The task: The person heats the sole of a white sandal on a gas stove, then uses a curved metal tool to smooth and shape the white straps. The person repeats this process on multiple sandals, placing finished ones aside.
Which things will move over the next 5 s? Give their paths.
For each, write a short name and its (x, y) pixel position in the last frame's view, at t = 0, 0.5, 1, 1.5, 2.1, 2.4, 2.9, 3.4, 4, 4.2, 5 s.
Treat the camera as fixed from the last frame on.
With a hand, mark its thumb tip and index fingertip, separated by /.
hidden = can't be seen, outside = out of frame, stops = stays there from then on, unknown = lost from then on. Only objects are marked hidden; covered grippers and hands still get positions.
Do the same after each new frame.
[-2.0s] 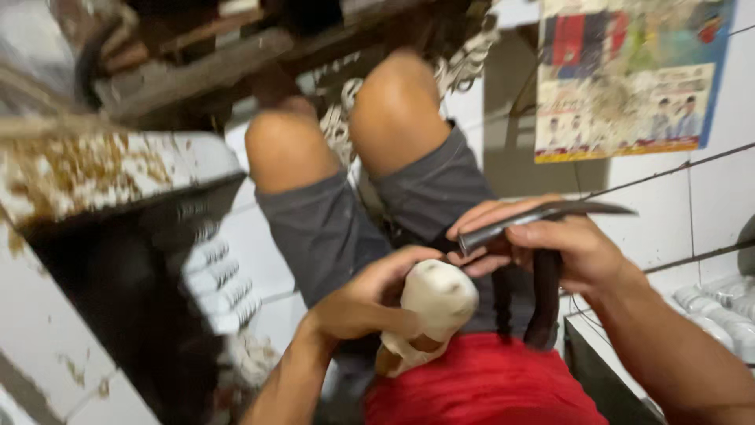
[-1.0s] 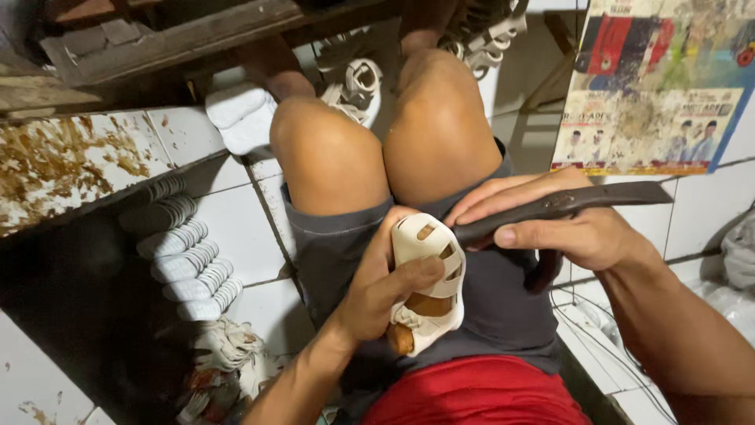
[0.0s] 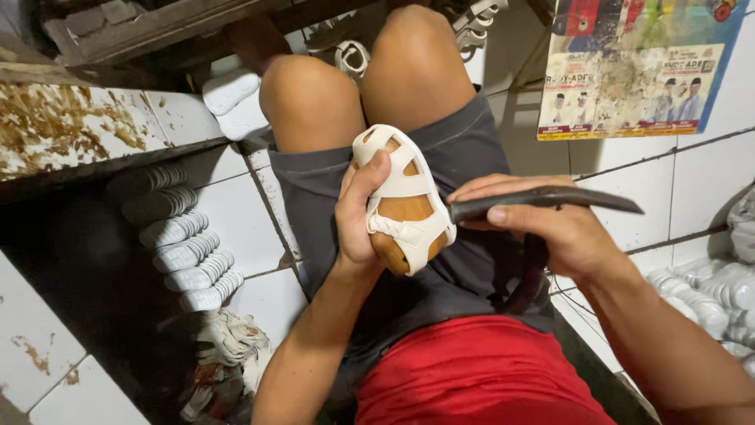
white sandal on a wooden last: (403, 201) (400, 196) (397, 199) (399, 200) (398, 205) (401, 198) (415, 197) (426, 199) (421, 213) (371, 187) (362, 145)
dark curved cobbler's hammer: (539, 215) (531, 224) (524, 193) (529, 174) (526, 164) (538, 157) (550, 132) (551, 129) (567, 77) (575, 156) (518, 208)
left hand: (378, 154)/(397, 144) (393, 163)/(396, 148) (390, 165)/(394, 147) (390, 167)/(399, 154) (404, 178)/(404, 159) (424, 193)/(407, 166) (446, 213)/(417, 174) (455, 220)/(423, 175) (444, 226)/(408, 171) (377, 242)/(296, 87) (363, 126)/(354, 106)
right hand: (496, 216)/(467, 203) (468, 228)/(452, 205) (467, 212)/(445, 194) (470, 193)/(447, 175) (478, 177)/(451, 158) (483, 181)/(456, 162) (496, 177)/(465, 160) (495, 184)/(461, 176) (519, 137)/(483, 139) (553, 131)/(502, 130) (487, 188)/(466, 153)

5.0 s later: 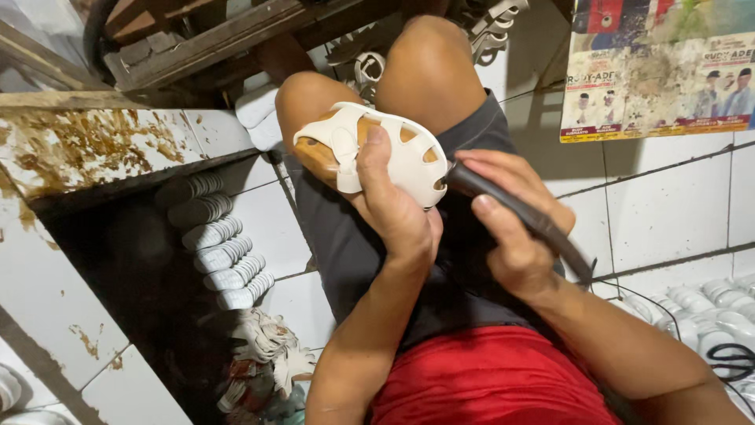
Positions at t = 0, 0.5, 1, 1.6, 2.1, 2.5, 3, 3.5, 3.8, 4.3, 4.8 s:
white sandal on a wooden last: (370, 153) (369, 150) (364, 161) (376, 165) (391, 168) (386, 187) (388, 186) (389, 192) (389, 191) (397, 187) (437, 191)
dark curved cobbler's hammer: (523, 214) (514, 233) (535, 193) (538, 180) (552, 158) (539, 187) (523, 159) (525, 165) (519, 160) (539, 124) (610, 88)
left hand: (369, 136)/(363, 116) (363, 136)/(345, 110) (386, 164)/(300, 122) (413, 188)/(330, 128) (431, 208)/(360, 122) (363, 183)/(368, 123) (388, 185)/(387, 133) (377, 189)/(386, 131) (394, 200)/(390, 136) (413, 230)/(400, 136) (476, 254)/(436, 132)
right hand: (489, 194)/(471, 159) (479, 221)/(464, 186) (479, 211)/(456, 193) (493, 201)/(461, 186) (503, 201)/(476, 187) (486, 212)/(463, 193) (466, 193)/(442, 177) (468, 197)/(443, 176) (468, 188)/(449, 171) (494, 148)/(470, 140) (597, 91)/(609, 60)

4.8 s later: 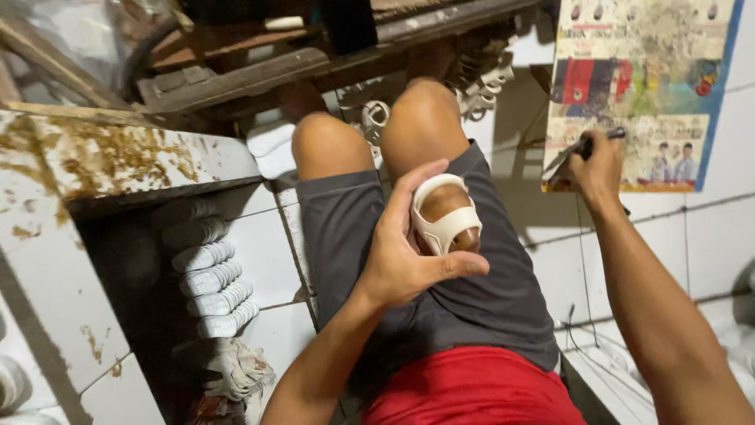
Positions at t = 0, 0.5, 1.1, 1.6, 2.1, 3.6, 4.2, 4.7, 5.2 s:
white sandal on a wooden last: (446, 217) (462, 226) (469, 286) (474, 304) (457, 280) (402, 166) (404, 259) (388, 233) (399, 239)
left hand: (480, 272)/(445, 169) (500, 275)/(463, 165) (498, 334)/(486, 248) (509, 350)/(487, 266) (485, 353)/(408, 195) (405, 183)/(396, 133) (369, 285)/(426, 219) (386, 260)/(362, 189) (413, 275)/(366, 196)
right hand: (571, 151)/(580, 126) (466, 277)/(482, 215) (473, 335)/(474, 225) (485, 351)/(474, 238) (461, 336)/(458, 223) (412, 176)/(400, 126) (444, 227)/(405, 183) (440, 234)/(405, 195) (456, 262)/(422, 209)

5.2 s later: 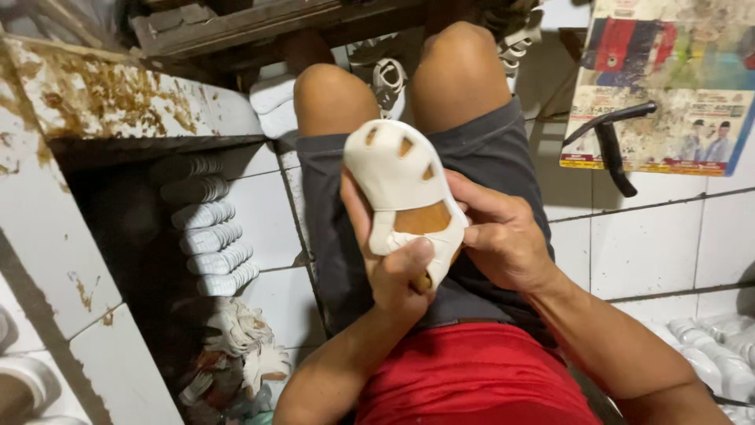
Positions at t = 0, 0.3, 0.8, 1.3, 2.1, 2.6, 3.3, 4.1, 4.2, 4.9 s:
white sandal on a wooden last: (406, 203) (422, 205) (465, 212) (507, 148) (686, 103) (630, 9) (423, 104) (45, 129) outside hidden
left hand: (419, 241)/(373, 155) (430, 229)/(372, 170) (487, 243)/(425, 181) (464, 223)/(383, 132) (378, 182)/(378, 157) (452, 96)/(456, 75) (440, 136)/(427, 69) (52, 155)/outside outside outside
right hand: (465, 231)/(432, 173) (471, 279)/(451, 178) (493, 286)/(477, 191) (583, 191)/(543, 146) (687, 122)/(746, 109) (618, 77)/(590, 51) (433, 123)/(417, 59) (374, 128)/(330, 44) (409, 34)/outside outside

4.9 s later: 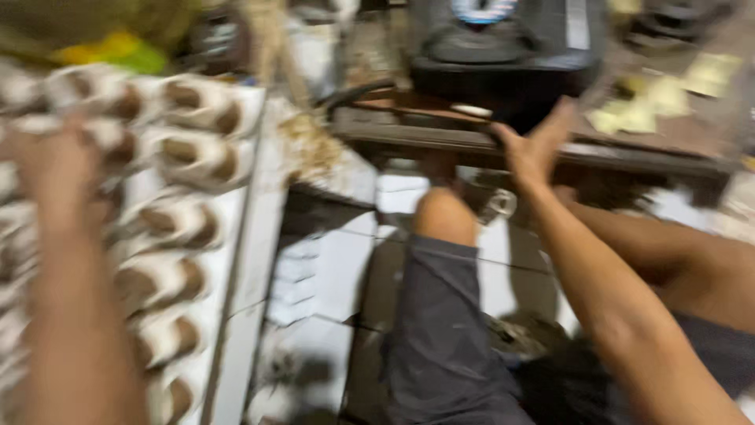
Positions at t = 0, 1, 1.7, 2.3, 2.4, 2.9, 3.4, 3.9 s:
white ribbed sandal sole: hidden hidden hidden (403, 202) (403, 202) (403, 202) (403, 205) (404, 239)
right hand: (491, 121)/(571, 91) (495, 126)/(566, 102) (495, 417)/(464, 343) (550, 134)/(566, 115) (538, 130)/(555, 113) (544, 132)/(552, 123) (542, 143)/(549, 127) (582, 169)/(584, 156)

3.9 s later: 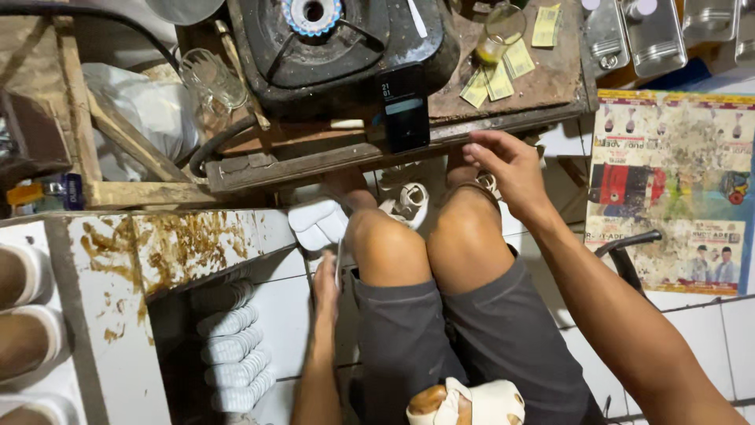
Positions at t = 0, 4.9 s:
white sandal upper on a wooden last: (466, 404) outside
white ribbed sandal sole: (339, 267) (442, 211)
left hand: (333, 251)/(336, 260) (447, 204)/(462, 175)
right hand: (474, 150)/(471, 135) outside

